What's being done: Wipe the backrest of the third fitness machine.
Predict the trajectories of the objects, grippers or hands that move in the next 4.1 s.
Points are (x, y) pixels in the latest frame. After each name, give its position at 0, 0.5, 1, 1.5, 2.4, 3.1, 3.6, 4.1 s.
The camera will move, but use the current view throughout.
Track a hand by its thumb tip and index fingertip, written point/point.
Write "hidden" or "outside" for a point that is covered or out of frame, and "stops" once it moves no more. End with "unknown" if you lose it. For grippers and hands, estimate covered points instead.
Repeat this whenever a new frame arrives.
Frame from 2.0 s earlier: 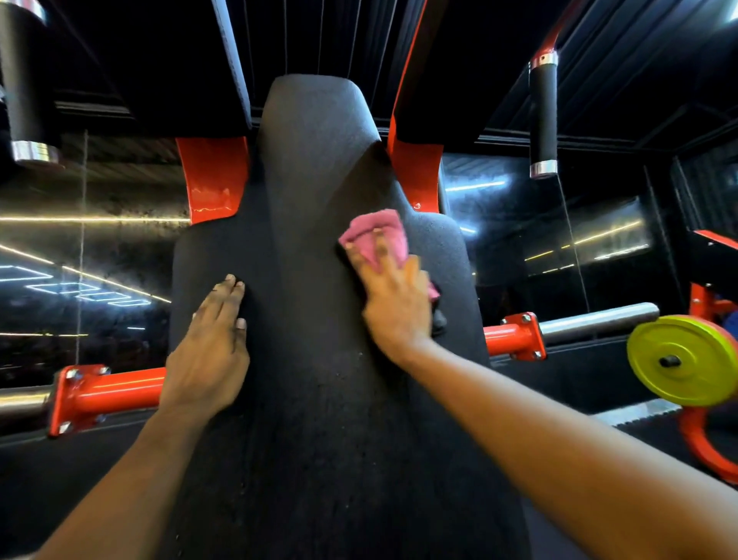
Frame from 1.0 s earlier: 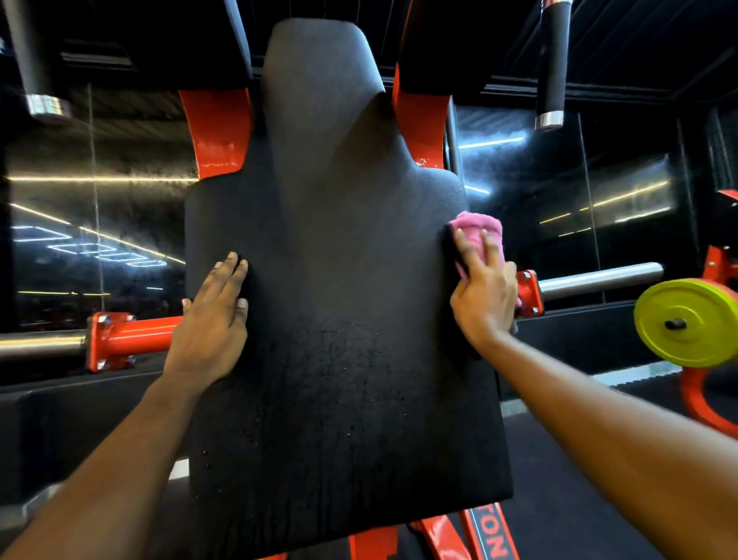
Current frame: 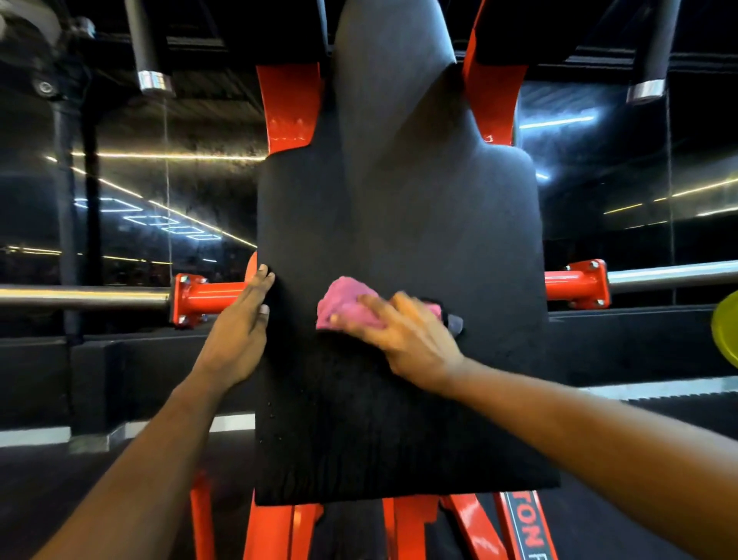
pink cloth with black and grey trim: (352, 307) (314, 326) (277, 300) (258, 294) (254, 442) (268, 457) (256, 490) (262, 398)
left hand: (263, 308)/(272, 273) (241, 332)/(254, 304) (194, 363)/(202, 336) (181, 490)/(180, 494) (173, 509)/(182, 507) (175, 505)/(182, 502) (178, 499)/(180, 503) (174, 507)/(181, 503)
right hand: (390, 336)/(341, 315) (343, 364)/(302, 332) (302, 321)/(263, 298) (276, 319)/(249, 293) (270, 456)/(246, 442) (290, 453)/(254, 437) (279, 513)/(246, 494) (290, 431)/(255, 401)

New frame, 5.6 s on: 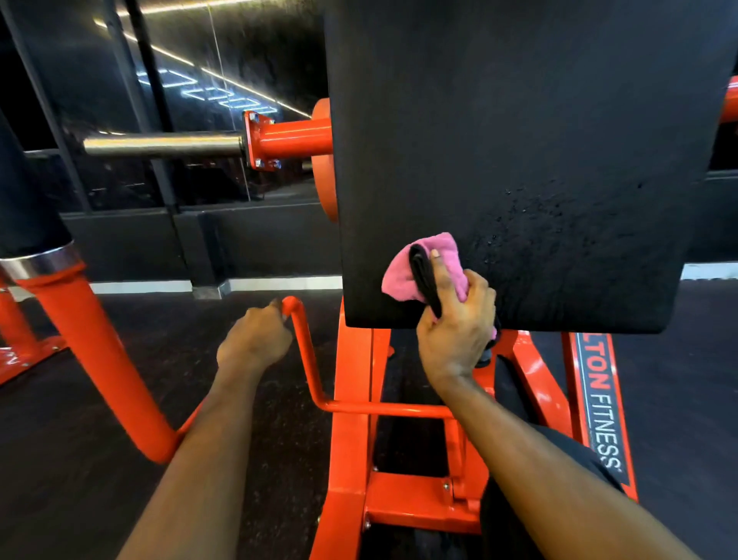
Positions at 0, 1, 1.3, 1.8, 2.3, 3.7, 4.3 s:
pink cloth with black and grey trim: (424, 269) (477, 223) (510, 218) (673, 256) (611, 181) (633, 301) (448, 313)
left hand: (280, 320)/(286, 306) (352, 274)/(366, 229) (381, 263)/(391, 219) (466, 245)/(477, 198) (457, 243)/(476, 198) (389, 294)/(392, 251) (378, 288)/(388, 276)
right hand: (439, 311)/(442, 254) (474, 272)/(489, 210) (532, 260)/(549, 193) (649, 281)/(718, 229) (610, 232)/(619, 175) (591, 315)/(648, 284) (439, 351)/(460, 303)

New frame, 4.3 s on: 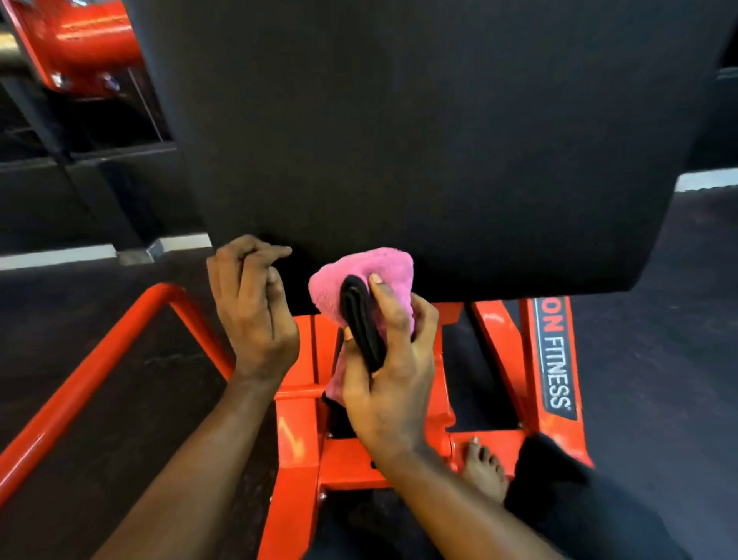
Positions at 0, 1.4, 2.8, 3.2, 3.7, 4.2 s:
pink cloth with black and grey trim: (363, 294) (645, 78) (640, 36) (630, 182) outside outside
left hand: (261, 269)/(277, 248) (345, 152)/(339, 78) outside (404, 73)/outside (407, 79)/outside outside
right hand: (356, 345)/(377, 281) (551, 167)/(660, 50) (537, 84)/outside (587, 215)/(644, 162) outside outside

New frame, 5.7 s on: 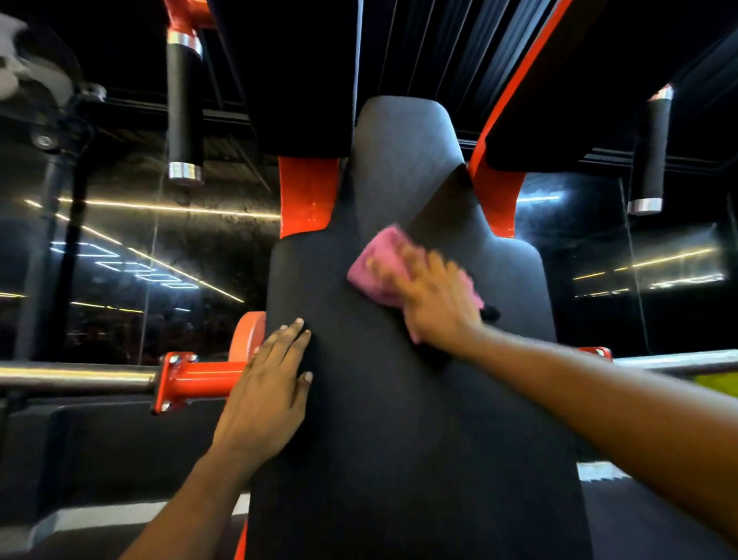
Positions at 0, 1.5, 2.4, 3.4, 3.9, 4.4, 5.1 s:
pink cloth with black and grey trim: (390, 269) outside outside outside outside outside outside
left hand: (307, 372)/(309, 325) outside outside outside outside outside outside
right hand: (414, 309)/(383, 255) outside outside outside unknown

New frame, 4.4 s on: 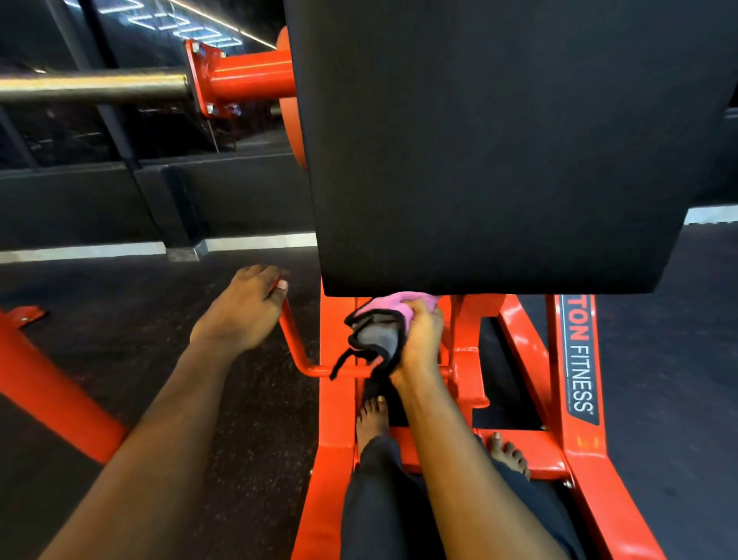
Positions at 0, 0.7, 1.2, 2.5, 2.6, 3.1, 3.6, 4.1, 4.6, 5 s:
pink cloth with black and grey trim: (386, 323) (366, 311) (365, 319) (372, 309) (333, 317) (448, 319) (520, 312) (593, 304) (566, 307) (537, 307)
left hand: (282, 280)/(287, 268) (280, 280)/(285, 268) (274, 279)/(280, 281) (274, 273)/(272, 264) (273, 273)/(270, 262) (317, 261)/(321, 221) (391, 233)/(401, 189) (476, 231)/(487, 176) (493, 227)/(487, 179) (464, 235)/(490, 178)
right hand: (400, 305)/(402, 304) (368, 297)/(407, 301) (381, 298)/(397, 302) (370, 305)/(411, 313) (330, 310)/(359, 309) (481, 302)/(487, 303) (541, 305)/(581, 316) (591, 294)/(632, 309) (571, 294)/(586, 302) (542, 293)/(565, 304)

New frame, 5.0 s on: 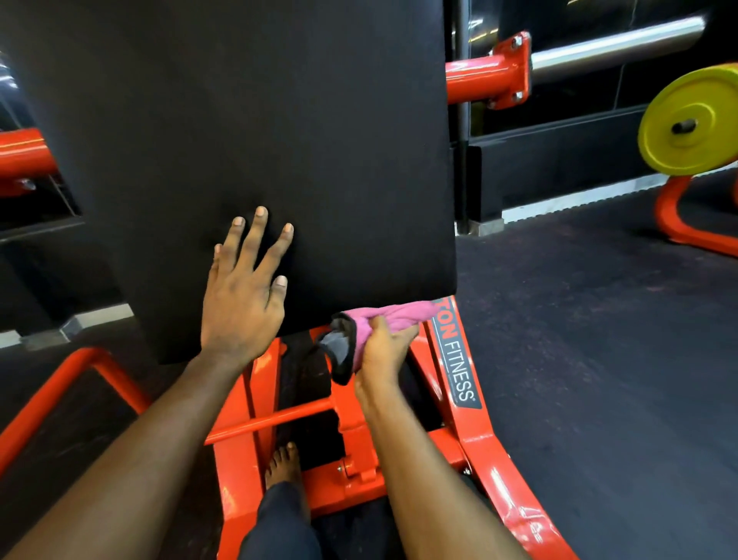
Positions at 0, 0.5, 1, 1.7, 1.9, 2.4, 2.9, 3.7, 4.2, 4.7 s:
pink cloth with black and grey trim: (375, 326) (376, 325) (470, 235) (465, 235) (463, 285) (460, 214) (452, 82) (454, 98) (452, 4) outside
left hand: (276, 279)/(283, 226) (277, 284)/(284, 228) (291, 261)/(282, 201) (330, 258)/(295, 189) (331, 260)/(296, 189) (326, 251)/(296, 193) (322, 116)/(305, 45) (284, 45)/outside outside outside
right hand: (371, 314)/(401, 317) (381, 314)/(403, 308) (469, 253)/(490, 197) (461, 257)/(456, 205) (458, 302)/(451, 252) (453, 240)/(457, 185) (447, 100)/(458, 36) (454, 71)/(458, 25) (453, 20)/outside outside

